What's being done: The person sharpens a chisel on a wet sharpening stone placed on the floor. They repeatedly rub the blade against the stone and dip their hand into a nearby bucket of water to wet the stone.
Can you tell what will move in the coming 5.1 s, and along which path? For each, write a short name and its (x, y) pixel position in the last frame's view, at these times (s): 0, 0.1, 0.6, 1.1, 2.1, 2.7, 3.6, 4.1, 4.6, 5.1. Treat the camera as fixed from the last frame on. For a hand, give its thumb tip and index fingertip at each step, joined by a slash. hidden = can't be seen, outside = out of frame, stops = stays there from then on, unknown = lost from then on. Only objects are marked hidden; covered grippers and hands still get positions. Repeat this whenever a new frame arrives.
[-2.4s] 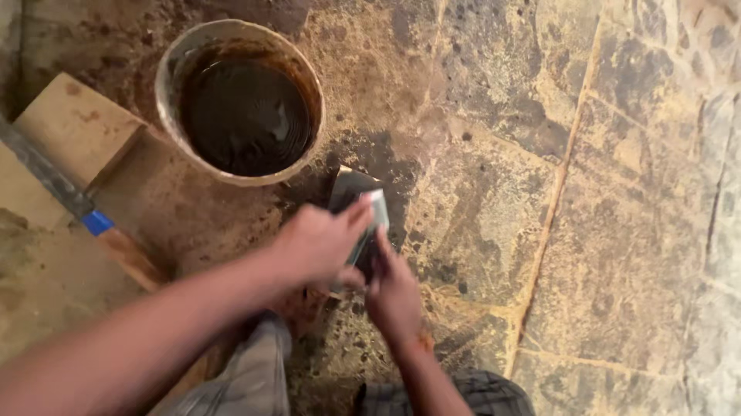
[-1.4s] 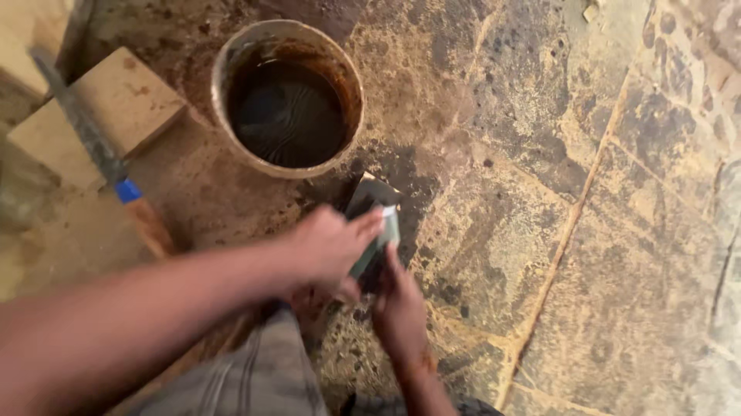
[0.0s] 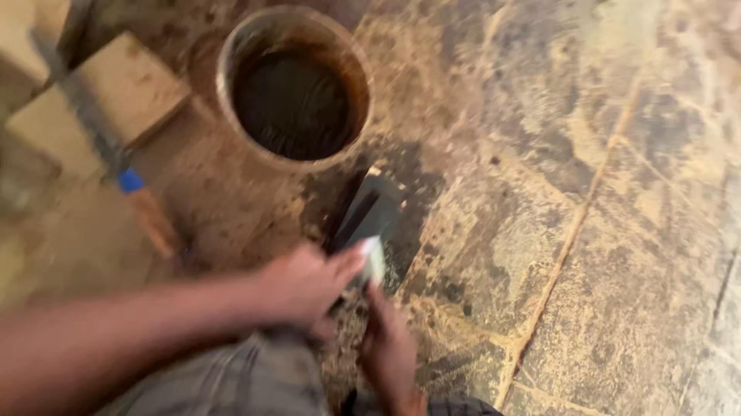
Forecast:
chisel with dark green handle: (375, 294) (391, 250) (389, 253) (386, 257) (385, 261) (397, 239) (418, 309) (399, 302) (392, 330) (396, 321)
left hand: (317, 347)/(358, 260) (349, 302)/(373, 213) (341, 306)/(371, 216) (339, 304)/(369, 217) (345, 310)/(370, 223) (365, 289)/(386, 202) (396, 151)/(383, 126) (393, 322)/(407, 249) (403, 276)/(399, 236) (395, 216)/(390, 235)
right hand: (372, 315)/(368, 284) (388, 268)/(385, 240) (381, 269)/(379, 242) (380, 276)/(377, 246) (378, 277)/(380, 249) (389, 262)/(396, 224) (444, 312)/(420, 274) (421, 297)/(397, 288) (417, 348)/(382, 296) (430, 341)/(390, 291)

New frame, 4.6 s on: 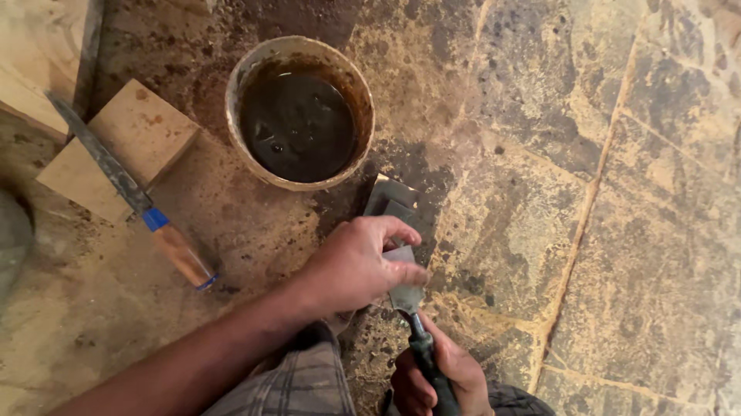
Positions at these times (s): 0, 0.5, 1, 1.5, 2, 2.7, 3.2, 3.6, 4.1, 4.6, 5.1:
chisel with dark green handle: (418, 333) (422, 323) (414, 315) (422, 315) (421, 315) (405, 300) (411, 291) stops
left hand: (423, 279)/(413, 241) (408, 223)/(405, 242) (396, 232)/(396, 241) (403, 246)/(409, 231) (401, 243)/(397, 208) (337, 154)/(307, 146) (410, 243)/(421, 212) (380, 217)/(393, 189) (339, 118)/(338, 82) (306, 160)/(299, 159) (385, 221)/(388, 203)
right hand: (446, 348)/(404, 300) (457, 339)/(411, 296) (440, 344)/(391, 300) (443, 355)/(393, 319) (448, 347)/(396, 314) (414, 315)/(392, 301) (410, 334)/(425, 292) (415, 330)/(423, 296) (403, 330)/(414, 295) (412, 333)/(424, 297) (407, 329)/(418, 293)

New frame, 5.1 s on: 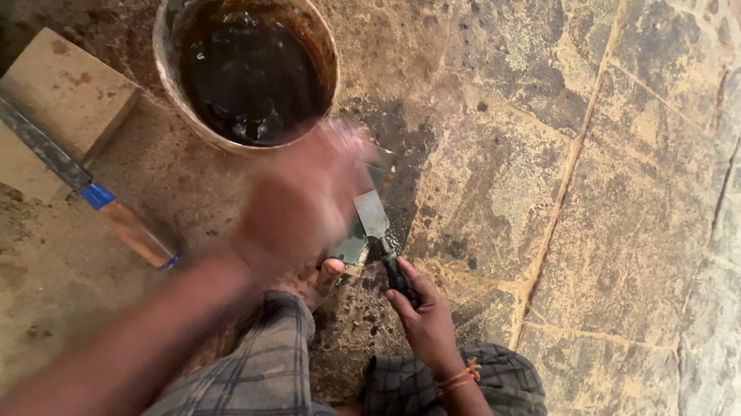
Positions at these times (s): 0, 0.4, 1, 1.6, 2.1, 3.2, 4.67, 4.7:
chisel with dark green handle: (389, 257) (394, 254) (383, 245) (378, 267) (379, 260) (372, 321) (378, 310) (380, 294)
left hand: (357, 184)/(359, 164) (381, 296)/(386, 228) (364, 288)/(380, 215) (348, 306)/(373, 237) (355, 302)/(385, 224) (342, 373)/(379, 283) (339, 353)/(374, 274) (343, 348)/(377, 267)
right hand: (388, 294)/(398, 258) (401, 293)/(409, 261) (390, 286)/(396, 260) (385, 312)/(392, 278) (377, 310)/(388, 274) (379, 348)/(384, 317) (384, 339)/(387, 311) (386, 333)/(389, 307)

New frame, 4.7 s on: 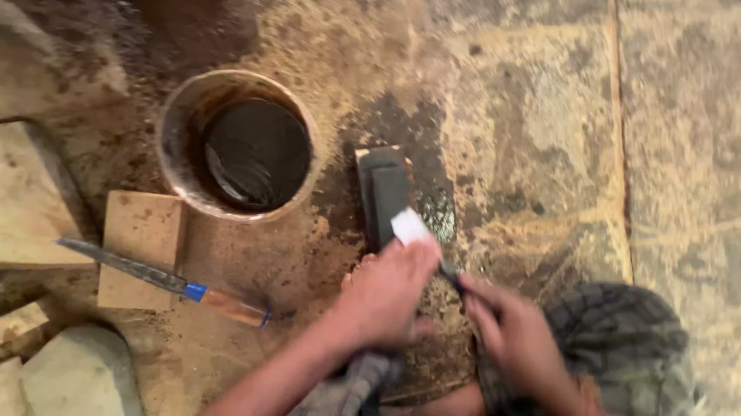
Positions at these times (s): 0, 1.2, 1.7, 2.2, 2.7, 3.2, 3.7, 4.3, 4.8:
chisel with dark green handle: (447, 270) (439, 220) (443, 221) (445, 226) (446, 215) (448, 220) (443, 223) (441, 286) (436, 289)
left hand: (431, 332)/(432, 247) (448, 283)/(432, 180) (446, 292)/(426, 199) (450, 294)/(435, 198) (451, 275)/(433, 184) (449, 277)/(433, 187) (452, 281)/(430, 188) (448, 346)/(438, 246) (443, 336)/(426, 238)
right hand: (468, 304)/(461, 278) (462, 253)/(452, 234) (469, 259)/(460, 235) (463, 257)/(456, 232) (468, 246)/(459, 228) (473, 251)/(464, 230) (467, 252)/(457, 236) (457, 308)/(447, 281) (449, 298)/(439, 276)

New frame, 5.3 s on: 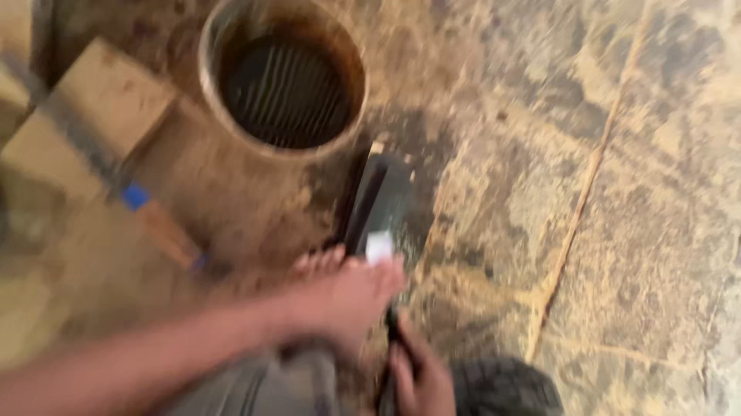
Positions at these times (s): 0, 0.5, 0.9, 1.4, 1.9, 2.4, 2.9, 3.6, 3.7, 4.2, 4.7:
chisel with dark green handle: (390, 306) (388, 309) (408, 253) (405, 251) (401, 260) (402, 267) (399, 276) (404, 267) (412, 237) (410, 239) (415, 233)
left hand: (361, 355)/(399, 268) (359, 334)/(396, 252) (392, 311)/(418, 218) (394, 309)/(409, 214) (386, 312)/(407, 223) (389, 322)/(408, 226) (380, 325)/(404, 235) (393, 315)/(408, 226) (405, 282)/(417, 196) (408, 290)/(416, 202) (413, 287)/(423, 191)
right hand: (395, 327)/(399, 294) (387, 334)/(395, 299) (412, 289)/(416, 260) (414, 292)/(418, 267) (411, 297)/(409, 278) (408, 297)/(408, 273) (407, 311)/(405, 288) (415, 305)/(414, 280) (425, 274)/(422, 250) (424, 275)/(421, 254) (425, 268)/(422, 246)

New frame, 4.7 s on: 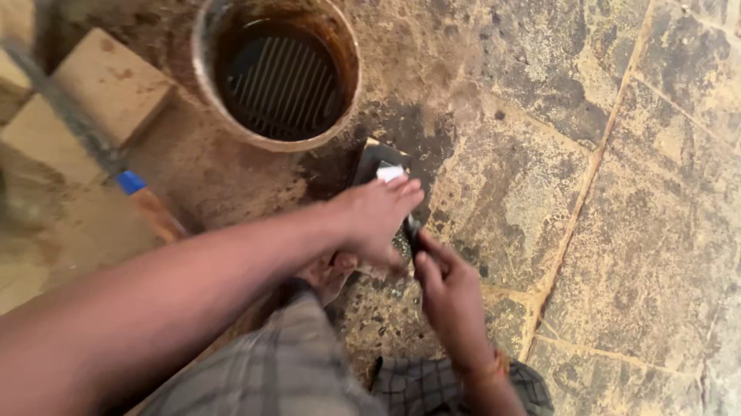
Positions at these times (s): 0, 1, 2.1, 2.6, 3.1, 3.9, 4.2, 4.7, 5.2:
chisel with dark green handle: (411, 229) (412, 234) (409, 244) (404, 245) (404, 253) (418, 243) (389, 306) (442, 228) (458, 276)
left hand: (407, 283)/(420, 188) (403, 281)/(420, 195) (397, 310)/(414, 211) (397, 305)/(410, 207) (394, 315)/(412, 217) (401, 294)/(426, 207) (370, 363)/(408, 260) (404, 240)/(435, 168) (382, 249)/(412, 176)
right hand: (420, 264)/(418, 242) (425, 271)/(425, 249) (416, 281)/(412, 265) (413, 279)/(407, 261) (410, 290)/(408, 272) (433, 279)/(428, 259) (393, 332)/(397, 299) (444, 264)/(446, 242) (479, 325)/(445, 284)

